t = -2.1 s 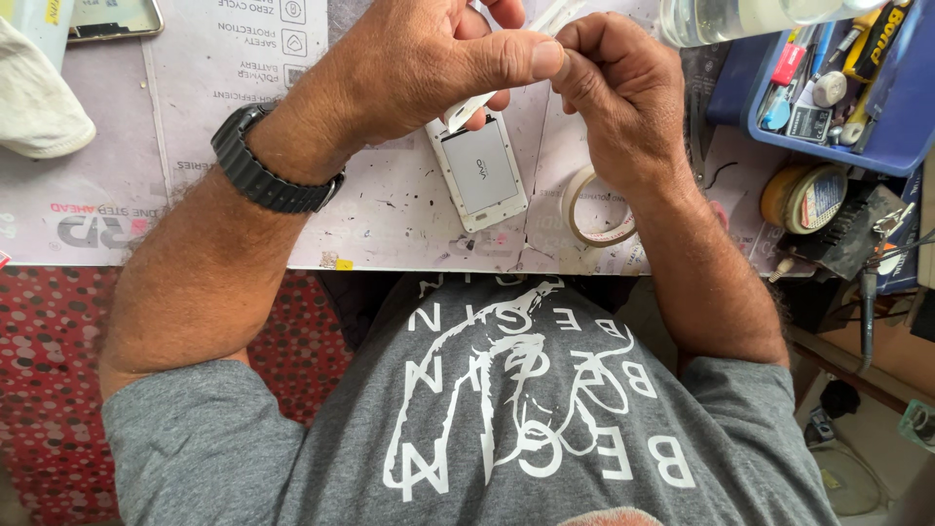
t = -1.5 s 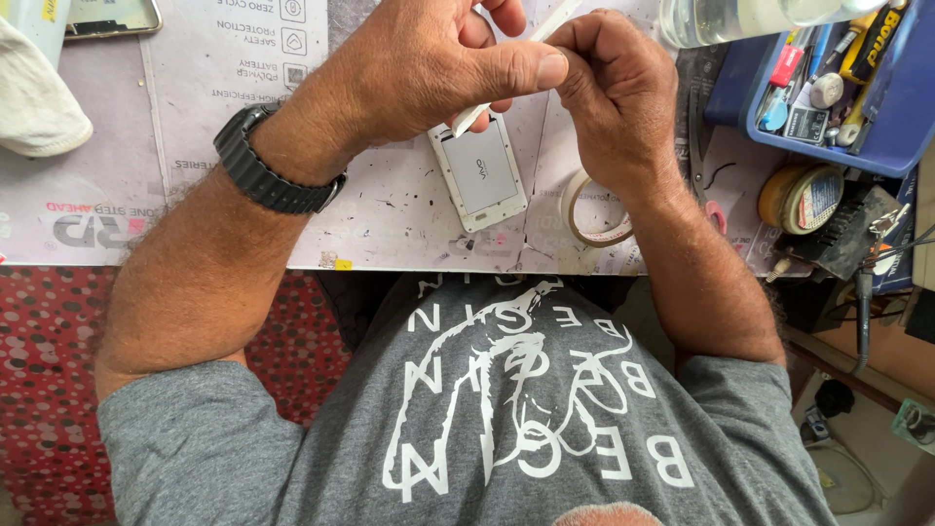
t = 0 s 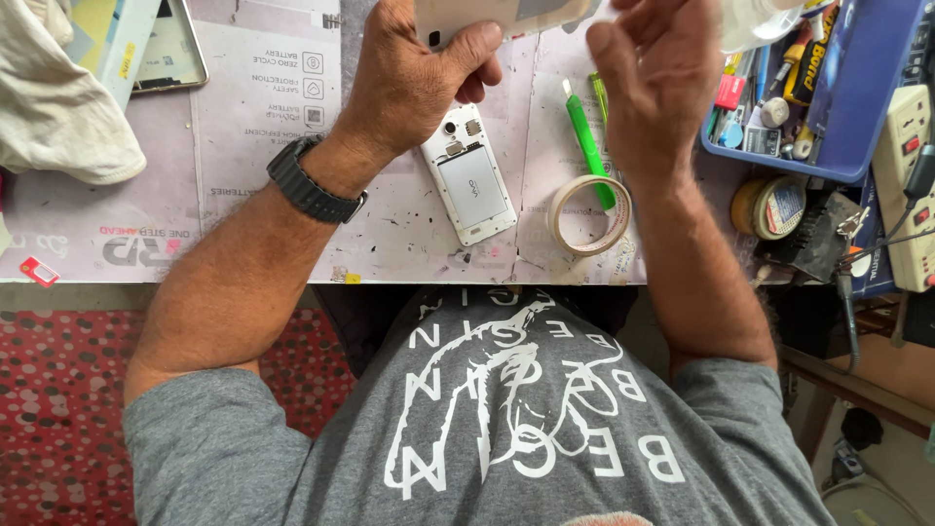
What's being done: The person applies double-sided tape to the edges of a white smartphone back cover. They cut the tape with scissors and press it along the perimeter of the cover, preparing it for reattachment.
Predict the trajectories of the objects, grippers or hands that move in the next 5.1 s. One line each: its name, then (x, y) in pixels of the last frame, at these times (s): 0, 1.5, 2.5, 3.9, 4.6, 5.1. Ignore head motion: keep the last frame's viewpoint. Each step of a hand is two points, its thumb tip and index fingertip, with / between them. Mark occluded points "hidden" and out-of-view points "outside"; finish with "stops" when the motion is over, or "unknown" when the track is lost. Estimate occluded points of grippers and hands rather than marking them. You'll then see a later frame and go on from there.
white smartphone back cover: (504, 12) (515, 18) (512, 26) (521, 26) (531, 33) (525, 33)
left hand: (497, 29)/(498, 49) (511, 38)/(518, 33) (514, 39)/(517, 32) (519, 42)/(521, 24) (516, 59)/(515, 26) (513, 57)/(515, 28)
right hand: (592, 27)/(616, 13) (532, 46)/(534, 42) (532, 31)/(537, 38) (537, 18)/(536, 18) (528, 24)/(539, 34) (529, 29)/(537, 30)

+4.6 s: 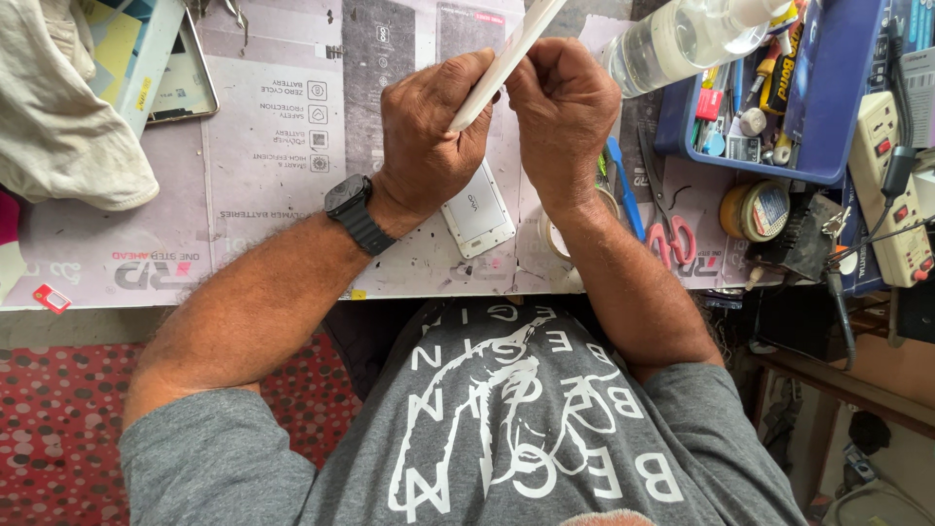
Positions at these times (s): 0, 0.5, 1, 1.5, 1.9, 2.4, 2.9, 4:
white smartphone back cover: (508, 61) (503, 62) (494, 55) (495, 57) (504, 57) (521, 58) (503, 54) (475, 117)
left hand: (496, 86)/(493, 56) (492, 84)/(493, 59) (489, 75)/(495, 60) (490, 71)/(497, 60) (497, 75)/(499, 56) (501, 89)/(498, 61) (500, 78)/(501, 53) (500, 89)/(499, 85)
right hand: (506, 53)/(517, 62) (507, 58)/(515, 59) (513, 56)/(514, 50) (533, 58)/(527, 50) (526, 55)/(523, 55) (518, 51)/(524, 58) (516, 48)/(518, 51) (497, 90)/(511, 105)

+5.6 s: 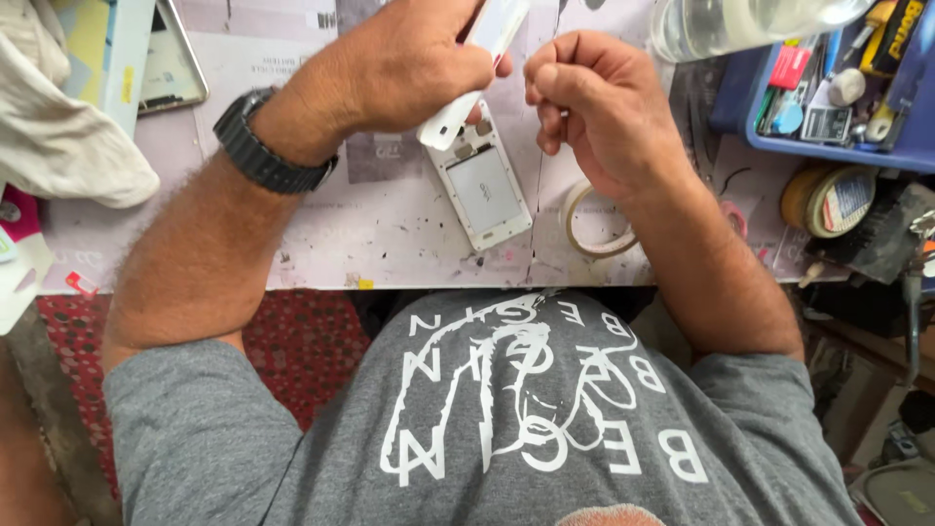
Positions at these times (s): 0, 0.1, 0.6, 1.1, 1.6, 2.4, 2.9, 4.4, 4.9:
white smartphone back cover: (479, 58) (476, 56) (490, 11) (488, 8) (489, 4) outside hidden hidden hidden
white Vivo phone with exposed battery: (479, 177) (479, 177) (479, 177) (479, 177) (479, 177) (479, 177) (479, 177) (483, 149) (464, 161)
left hand: (489, 60)/(505, 59) (484, 61)/(507, 54) (448, 42)/(455, 15) (465, 32)/(458, 8) (448, 27)/(456, 9) outside outside unknown
right hand: (549, 67)/(541, 71) (548, 65)/(542, 73) (528, 73)/(532, 78) (500, 88)/(514, 88) (500, 89)/(510, 87) (548, 9)/outside outside (487, 250)/(488, 249) (535, 231)/(543, 230)

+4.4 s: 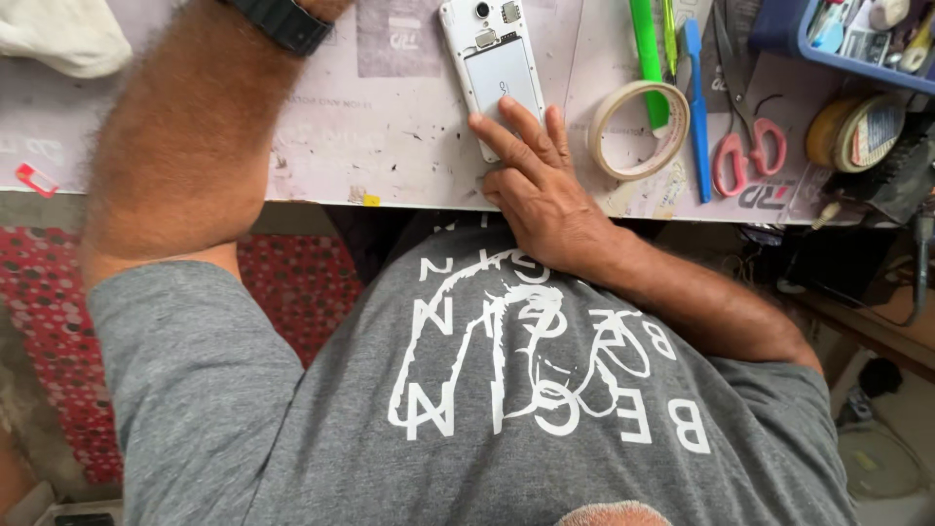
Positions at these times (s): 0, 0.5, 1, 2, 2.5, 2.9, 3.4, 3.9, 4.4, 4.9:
right hand: (495, 191)/(496, 189) (549, 162)/(558, 161) (567, 122)/(578, 121) outside outside outside outside outside outside outside

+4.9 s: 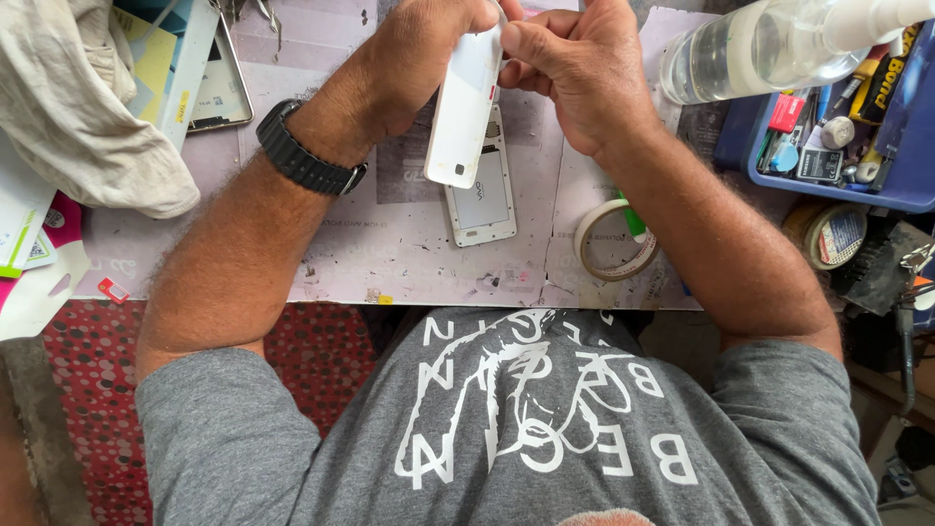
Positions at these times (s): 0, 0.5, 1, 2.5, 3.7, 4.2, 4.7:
white smartphone back cover: (466, 99) (467, 99) (470, 105) (473, 119) (476, 40) (466, 52) (463, 74)
left hand: (482, 14)/(519, 34) (490, 25)/(494, 41) (503, 45)/(499, 44) (497, 19)/(490, 45) outside outside (496, 8)/(482, 14)
right hand: (512, 30)/outside (523, 77)/(521, 82) (506, 78)/(508, 84) (495, 71)/(512, 74) (497, 12)/(512, 18) (492, 10)/(498, 21) (491, 29)/(496, 41)

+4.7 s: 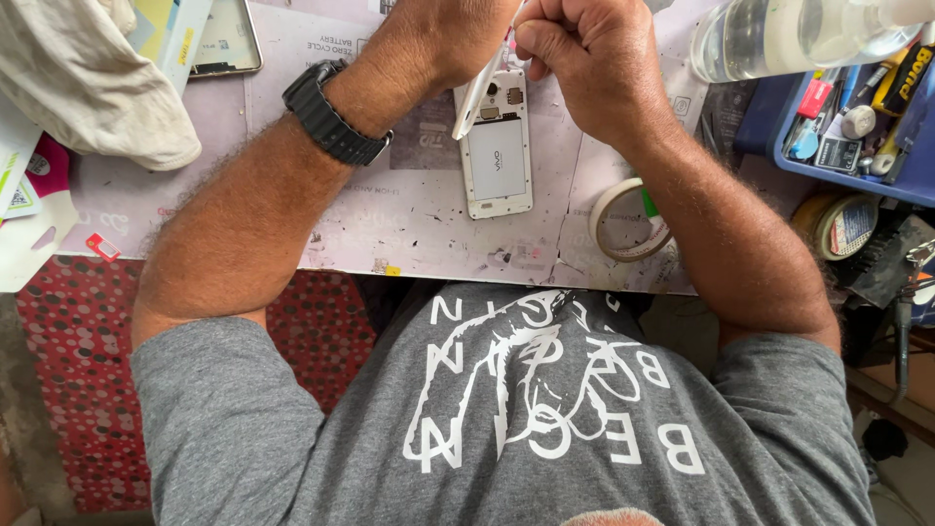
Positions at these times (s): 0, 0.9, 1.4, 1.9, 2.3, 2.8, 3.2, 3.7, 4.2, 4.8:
white smartphone back cover: (485, 70) (474, 76) (461, 98) (460, 93) (460, 89) (458, 88) (460, 86) (461, 83) outside outside
left hand: (522, 5)/(507, 10) (509, 10)/(492, 18) (518, 16)/(504, 16) (505, 2)/(496, 1) outside outside outside outside outside outside
right hand: (519, 27)/(523, 40) (520, 28)/(528, 43) (515, 25)/(523, 43) (516, 18)/(518, 31) (514, 9)/(517, 21) (529, 2)/(531, 6) (521, 12)/(524, 17) (517, 4)/(521, 16) outside/(522, 12) outside

